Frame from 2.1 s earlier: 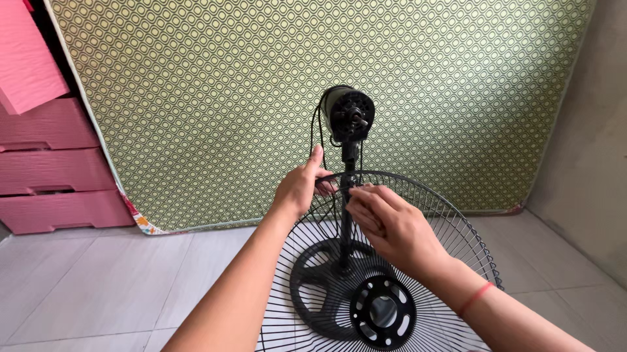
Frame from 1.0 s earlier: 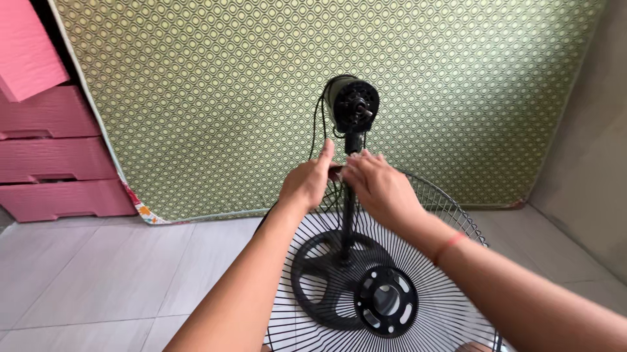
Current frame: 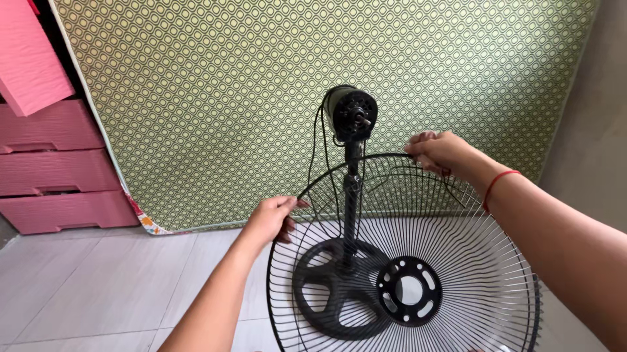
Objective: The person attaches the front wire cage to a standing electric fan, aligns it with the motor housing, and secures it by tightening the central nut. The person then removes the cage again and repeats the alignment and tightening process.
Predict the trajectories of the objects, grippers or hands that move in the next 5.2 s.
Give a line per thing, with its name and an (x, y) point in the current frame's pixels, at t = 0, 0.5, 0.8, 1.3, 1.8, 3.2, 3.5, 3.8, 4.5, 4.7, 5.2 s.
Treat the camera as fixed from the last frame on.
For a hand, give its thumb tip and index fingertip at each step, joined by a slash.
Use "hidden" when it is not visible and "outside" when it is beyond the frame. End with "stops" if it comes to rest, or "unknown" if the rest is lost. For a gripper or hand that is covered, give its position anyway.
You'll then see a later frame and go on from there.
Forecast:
black wire fan cage: (407, 284) (374, 296) (384, 296) (378, 298) (383, 296) (390, 299) (393, 298) (400, 285) (386, 295) (385, 297) (381, 297)
small brownish cleaning rag: (427, 156) (456, 217) (448, 186) (351, 205) (358, 184) (355, 190) (371, 170) (407, 147) (417, 163) (369, 170) (357, 227)
left hand: (293, 199)/(304, 205) (325, 171)/(328, 184) (337, 163)/(327, 194) (294, 146)/(320, 164) (301, 143)/(336, 175) (309, 139)/(316, 140) (329, 171)/(326, 179) (291, 186)/(293, 206) (314, 154)/(324, 178) (307, 152)/(325, 172) (293, 155)/(321, 180)
right hand: (407, 141)/(412, 148) (442, 199)/(440, 202) (440, 155)/(442, 171) (343, 214)/(341, 192) (354, 178)/(351, 172) (348, 184)/(343, 175) (362, 167)/(346, 162) (390, 138)/(386, 152) (420, 130)/(415, 151) (359, 154)/(360, 161) (357, 245)/(355, 211)

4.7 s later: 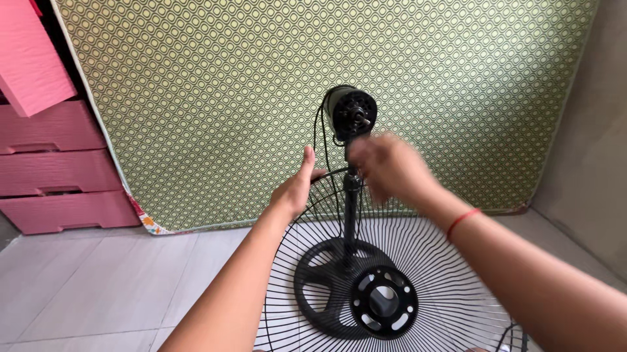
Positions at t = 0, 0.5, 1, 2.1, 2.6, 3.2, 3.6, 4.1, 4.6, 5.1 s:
small brownish cleaning rag: (368, 168) (357, 223) (348, 192) (339, 218) (346, 234) (320, 219) (302, 199) (358, 223) (381, 198) (381, 200)
left hand: (308, 151)/(325, 171) (294, 154)/(321, 178) (293, 150)/(324, 179) (296, 151)/(324, 177) (287, 150)/(310, 164) (274, 150)/(315, 180) (277, 145)/(318, 179) (285, 152)/(321, 182) (297, 151)/(323, 179) (297, 152)/(323, 182)
right hand: (359, 153)/(359, 160) (356, 241)/(355, 208) (342, 194)/(339, 179) (336, 230)/(330, 203) (345, 247)/(336, 221) (319, 241)/(309, 221) (297, 222)/(288, 202) (363, 230)/(358, 207) (382, 191)/(384, 174) (386, 189)/(391, 170)

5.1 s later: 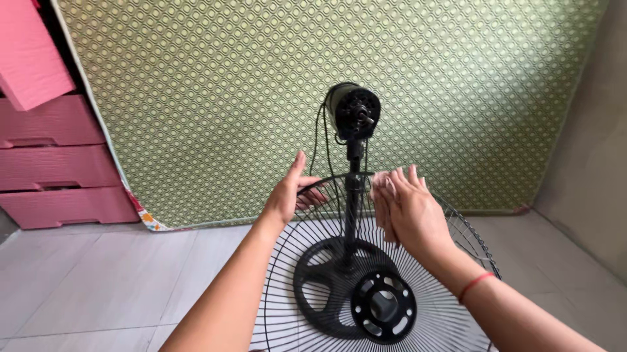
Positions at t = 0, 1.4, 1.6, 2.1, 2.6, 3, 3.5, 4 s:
black wire fan cage: (382, 298) (384, 300) (392, 298) (366, 262) (388, 251) (354, 251) (374, 213) (391, 157)
small brownish cleaning rag: (384, 203) (433, 184) (383, 144) (408, 146) (386, 139) (458, 182) (484, 170) (491, 207)
left hand: (299, 152)/(325, 183) (293, 153)/(325, 182) (326, 158)/(335, 179) (332, 146)/(333, 165) (359, 147)/(349, 170) (275, 151)/(277, 169) (245, 168)/(260, 172) (284, 199)/(293, 188)
right hand: (390, 192)/(395, 172) (429, 176)/(427, 165) (379, 148)/(382, 131) (390, 142)/(387, 147) (371, 129)/(376, 142) (446, 164)/(444, 177) (480, 148)/(468, 150) (504, 183)/(499, 187)

